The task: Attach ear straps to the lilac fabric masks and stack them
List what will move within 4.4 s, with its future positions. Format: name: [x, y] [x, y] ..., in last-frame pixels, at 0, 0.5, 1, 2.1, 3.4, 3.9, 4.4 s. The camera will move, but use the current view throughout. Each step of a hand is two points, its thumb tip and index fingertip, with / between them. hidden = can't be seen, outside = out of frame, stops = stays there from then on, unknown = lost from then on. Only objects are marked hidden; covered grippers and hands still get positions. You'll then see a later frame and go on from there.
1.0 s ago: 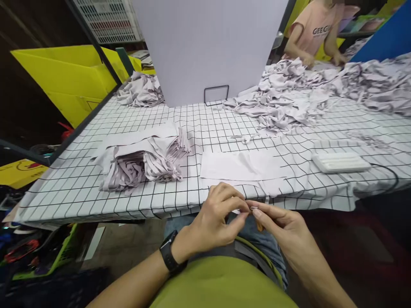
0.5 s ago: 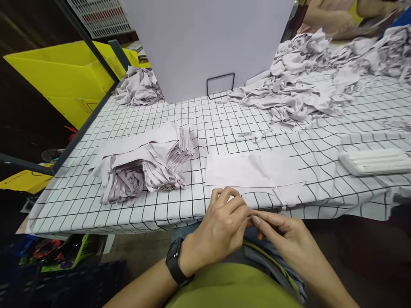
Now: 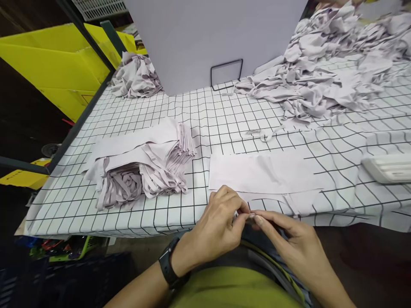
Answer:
small wooden-handled hook tool: [266, 236] [263, 224] [259, 212] [259, 205] hidden hidden hidden
left hand: [245, 214]/[249, 220] [244, 204]/[243, 205] [241, 186]/[242, 188] [246, 191]/[243, 198] [217, 180]/[226, 180] [222, 165]/[222, 162] [210, 158]/[214, 158]
right hand: [256, 220]/[247, 215] [252, 207]/[253, 216] [247, 190]/[257, 205] [246, 182]/[258, 197] [295, 157]/[298, 160] [287, 157]/[288, 158] unknown

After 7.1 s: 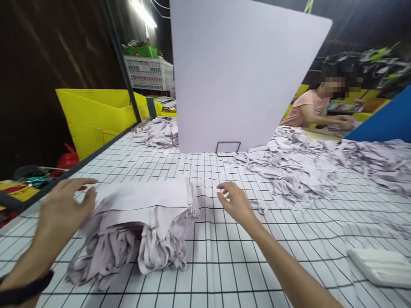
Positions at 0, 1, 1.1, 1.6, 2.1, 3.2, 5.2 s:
lilac fabric piece with straps: hidden [296, 239] [294, 249] [281, 236] [240, 249] [248, 283] outside
left hand: [97, 187]/[100, 182] [302, 208]/[281, 222] [295, 207]/[271, 224] [268, 236]/[245, 230] [231, 266]/[229, 247] outside outside/[241, 304]
right hand: [220, 192]/[216, 190] [345, 187]/[332, 201] [343, 190]/[330, 201] [317, 242]/[299, 240] [250, 237]/[239, 232] [252, 233]/[244, 226] outside

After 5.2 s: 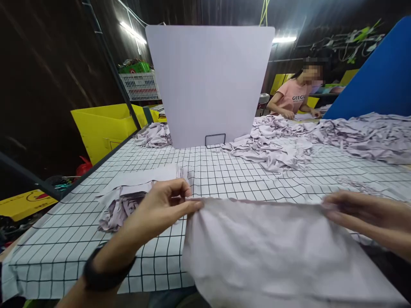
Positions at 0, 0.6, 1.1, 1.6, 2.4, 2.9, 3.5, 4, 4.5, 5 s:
lilac fabric piece with straps: [270, 248] [238, 204] [237, 204] [237, 203] [238, 203] [241, 201] stops
small wooden-handled hook tool: hidden hidden hidden hidden outside [299, 276] [274, 233] [268, 221] [268, 217] [269, 217]
left hand: [204, 202]/[190, 204] [255, 217]/[260, 209] [277, 239]/[283, 228] [276, 236]/[283, 227] [276, 233]/[286, 226] [275, 242]/[280, 244] [257, 219]/[260, 217] [255, 209]/[258, 213] [259, 209]/[258, 217] [257, 211]/[257, 220]
right hand: [321, 209]/[321, 204] [301, 235]/[300, 249] [287, 265]/[286, 280] [281, 255]/[277, 268] outside [280, 240]/[272, 237] [268, 218]/[269, 225] [261, 204]/[263, 215] [261, 201]/[264, 211] [255, 201]/[266, 218]

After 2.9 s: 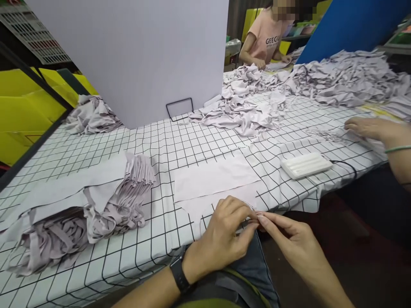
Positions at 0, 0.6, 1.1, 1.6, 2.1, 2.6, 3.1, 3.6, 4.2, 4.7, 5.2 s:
small wooden-handled hook tool: [278, 247] [252, 208] [246, 195] [245, 192] [247, 193] [250, 219] [254, 260] outside hidden hidden [213, 232]
left hand: [254, 223]/[259, 224] [235, 195]/[237, 192] [232, 184]/[235, 187] [236, 184]/[236, 191] [235, 186]/[235, 195] [198, 199]/[204, 198] [205, 223]/[203, 221] [204, 224]/[206, 222] [218, 243]/[222, 237] [206, 231]/[213, 234] [200, 209]/[205, 210]
right hand: [259, 218]/[251, 213] [245, 195]/[247, 199] [238, 179]/[240, 189] [238, 176]/[241, 185] [231, 178]/[244, 192] [214, 246]/[215, 248] [221, 284]/[232, 307] [272, 281]/[243, 268] [232, 231]/[216, 223] [211, 232]/[208, 234] [207, 213]/[210, 221]

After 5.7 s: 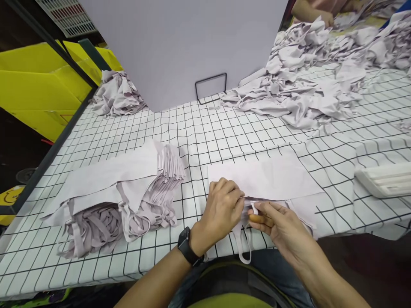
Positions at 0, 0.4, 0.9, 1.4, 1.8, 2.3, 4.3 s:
lilac fabric piece with straps: [263, 180] [262, 180] [262, 180] [262, 179] [263, 178] [263, 180] [78, 269]
left hand: [243, 197]/[245, 200] [245, 198]/[244, 204] [244, 197]/[243, 206] [245, 198]/[243, 207] stops
right hand: [255, 200]/[255, 207] [248, 194]/[253, 201] [248, 194]/[253, 205] [246, 193]/[254, 205] [244, 198]/[256, 211] [242, 199]/[253, 211] [143, 175]/[158, 154]

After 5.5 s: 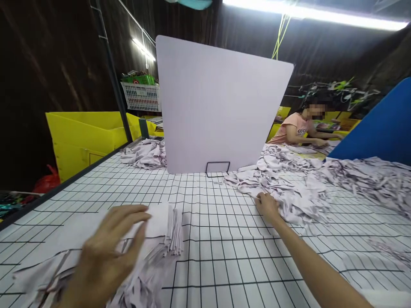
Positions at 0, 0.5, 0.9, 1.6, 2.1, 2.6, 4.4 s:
lilac fabric piece with straps: hidden [270, 217] outside [263, 263] outside outside outside
right hand: [252, 195]/[255, 191] [284, 195]/[281, 200] [298, 223]/[294, 228] [304, 249]/[293, 238] outside [265, 299]/[265, 298] outside

